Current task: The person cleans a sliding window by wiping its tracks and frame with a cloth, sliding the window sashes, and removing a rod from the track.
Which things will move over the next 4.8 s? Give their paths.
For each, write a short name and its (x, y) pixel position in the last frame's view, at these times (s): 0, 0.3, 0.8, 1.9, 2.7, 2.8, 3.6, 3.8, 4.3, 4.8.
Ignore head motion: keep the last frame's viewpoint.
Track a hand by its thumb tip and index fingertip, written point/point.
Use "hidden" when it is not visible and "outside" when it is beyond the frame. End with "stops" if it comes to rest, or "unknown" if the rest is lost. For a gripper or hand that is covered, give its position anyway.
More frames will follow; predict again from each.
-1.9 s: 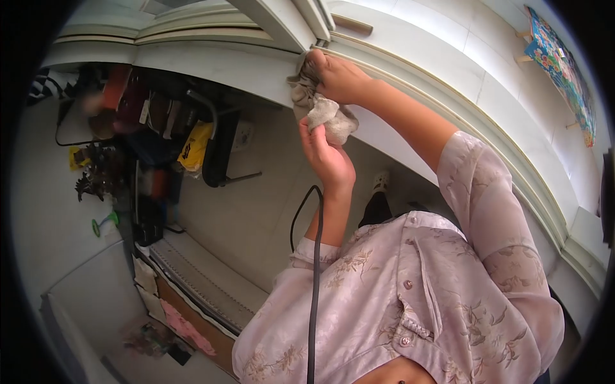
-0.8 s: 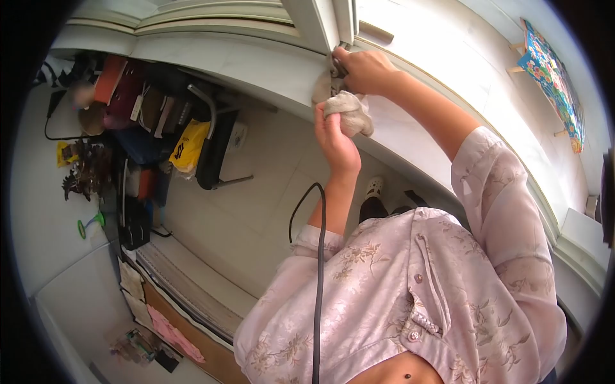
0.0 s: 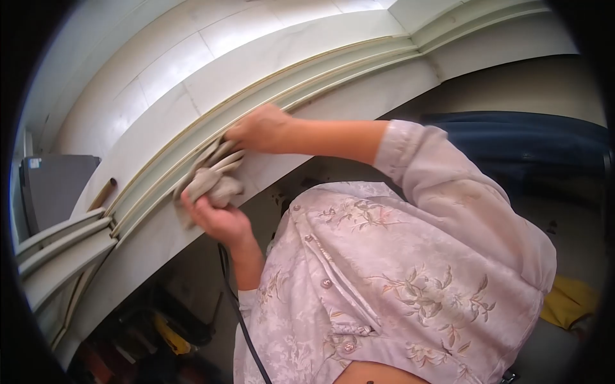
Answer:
beige cleaning cloth: (212, 180) (305, 117) (387, 74) (196, 211) (212, 187) (249, 171) (259, 191) (252, 192) (231, 192) (244, 180)
left hand: (197, 197)/(192, 177) (303, 124)/(308, 119) (400, 90)/(397, 90) (180, 241)/(171, 215) (149, 249)/(137, 232) (195, 231)/(191, 223) (219, 254)/(207, 241) (189, 244)/(184, 236) (144, 219)/(139, 207) (166, 233)/(164, 225)
right hand: (239, 145)/(241, 138) (338, 92)/(337, 80) (405, 67)/(409, 58) (175, 187)/(167, 187) (285, 117)/(280, 113) (321, 134)/(320, 125) (297, 143)/(289, 127) (299, 144)/(293, 130) (278, 136)/(267, 133) (286, 110)/(280, 98)

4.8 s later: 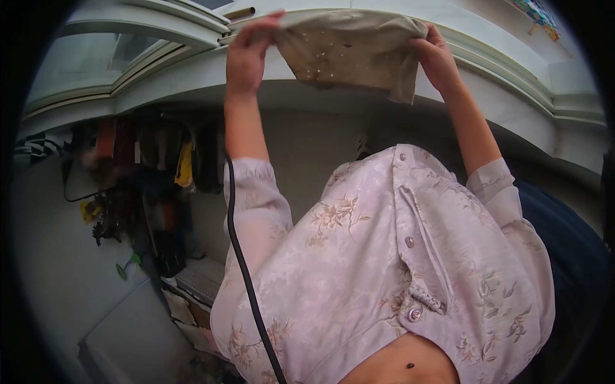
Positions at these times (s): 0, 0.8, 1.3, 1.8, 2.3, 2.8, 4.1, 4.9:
beige cleaning cloth: (348, 50) (383, 68) (286, 44) (295, 52) (330, 85) (308, 80) (237, 44) (533, 102)
left hand: (271, 34)/(276, 25) (304, 62)/(301, 63) (184, 61)/(184, 64) (249, 42)/(240, 40) (320, 36)/(305, 24) (280, 79)/(296, 69) (249, 56)/(244, 46) (530, 115)/(538, 108)
right hand: (410, 39)/(411, 31) (454, 56)/(447, 48) outside (346, 19)/(348, 8) (342, 48)/(315, 53) (334, 63)/(322, 72) (516, 108)/(520, 102) (514, 115)/(532, 118)

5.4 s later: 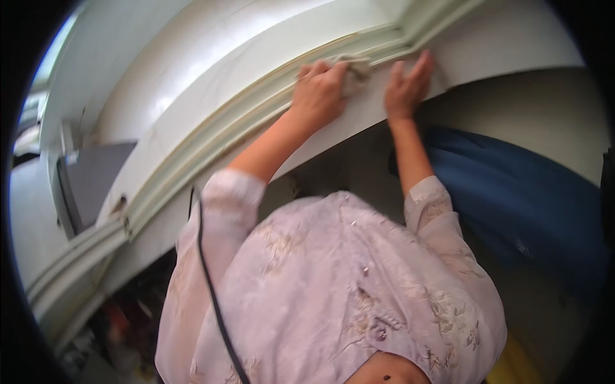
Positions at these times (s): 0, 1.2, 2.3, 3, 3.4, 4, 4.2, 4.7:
beige cleaning cloth: (350, 73) (387, 36) (188, 150) (169, 114) (211, 95) (377, 17) (286, 1) (327, 6)
left hand: (340, 96)/(343, 67) (387, 56)/(381, 39) (189, 163)/(187, 150) (185, 125)/(186, 120) (203, 109)/(211, 95) (368, 22)/(380, 19) outside outside
right hand: (397, 64)/(425, 54) (409, 63)/(424, 54) (411, 60)/(420, 53) (408, 63)/(417, 57) (394, 66)/(404, 59) (390, 68)/(402, 59) stops

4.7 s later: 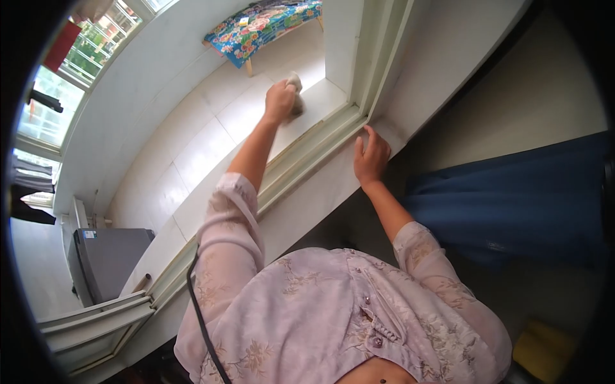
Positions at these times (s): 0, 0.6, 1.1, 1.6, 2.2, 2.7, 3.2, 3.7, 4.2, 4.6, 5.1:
beige cleaning cloth: (295, 98) (347, 101) (359, 132) (393, 156) (344, 155) (262, 228) (170, 327) (165, 339) (150, 331) (137, 343) (161, 338)
left hand: (290, 86)/(297, 87) (348, 111)/(352, 105) (354, 153)/(358, 144) (386, 175)/(394, 173) (336, 177)/(339, 161) (278, 249)/(272, 239) (181, 329)/(175, 327) (170, 339)/(171, 337) (158, 337)/(154, 331) (139, 347)/(137, 343) (160, 346)/(158, 340)
right hand: (359, 139)/(367, 127) (357, 143)/(365, 131) (373, 144)/(388, 128) (415, 148)/(415, 137) (414, 142)/(411, 136) (368, 159)/(370, 146) (341, 185)/(341, 172) (297, 197)/(296, 180) (311, 170)/(309, 150) (333, 150)/(330, 130) (339, 144)/(334, 126)

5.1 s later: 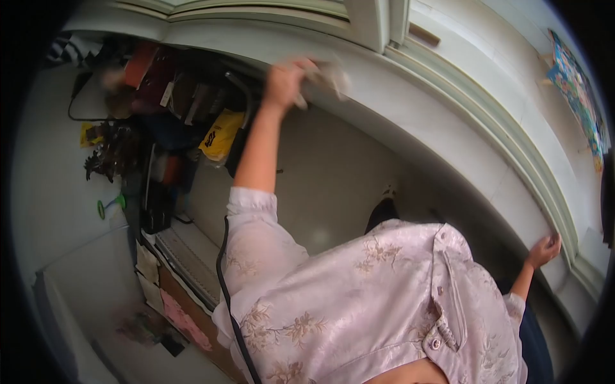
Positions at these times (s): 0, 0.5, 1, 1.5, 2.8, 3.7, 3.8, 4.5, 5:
beige cleaning cloth: (325, 79) (335, 62) (445, 122) (489, 161) (505, 242) (536, 244) (526, 223) (451, 104) (439, 92)
left hand: (303, 79)/(314, 74) (326, 72)/(340, 64) (452, 140)/(466, 137) (498, 191)/(508, 189) (515, 265)/(522, 264) (466, 149)/(471, 140) (467, 148)/(472, 138) (294, 148)/(295, 130) (187, 200)/(186, 194)
right hand: (548, 239)/(557, 235) (539, 230)/(548, 228) (533, 258)/(541, 257) (507, 292)/(513, 291) (527, 272)/(528, 261) (538, 251)/(544, 253) (528, 234)/(536, 233) (428, 131)/(431, 111) (410, 115)/(406, 91)

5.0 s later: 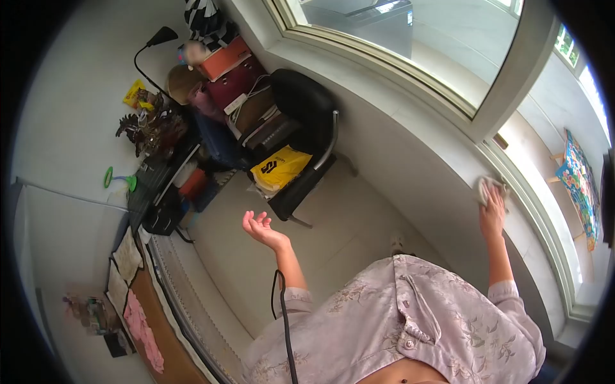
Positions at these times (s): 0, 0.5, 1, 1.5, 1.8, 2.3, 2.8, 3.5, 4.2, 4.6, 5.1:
beige cleaning cloth: (493, 191) (404, 121) (348, 92) (312, 69) (293, 57) (262, 77) (298, 51) (307, 31) stops
left hand: (249, 218)/(247, 210) (365, 113)/(369, 109) (329, 110)/(332, 106) (242, 126)/(245, 123) (239, 128)/(242, 125) (249, 87)/(247, 86) (303, 59)/(298, 55) (190, 19)/outside (324, 41)/(397, 37) (295, 52)/(346, 50) outside
right hand: (481, 205)/(484, 184) (402, 140)/(397, 120) (348, 102)/(343, 85) (305, 73)/(300, 62) (284, 62)/(282, 53) (258, 64)/(259, 66) (308, 30)/(312, 27) (536, 72)/(571, 90) unknown

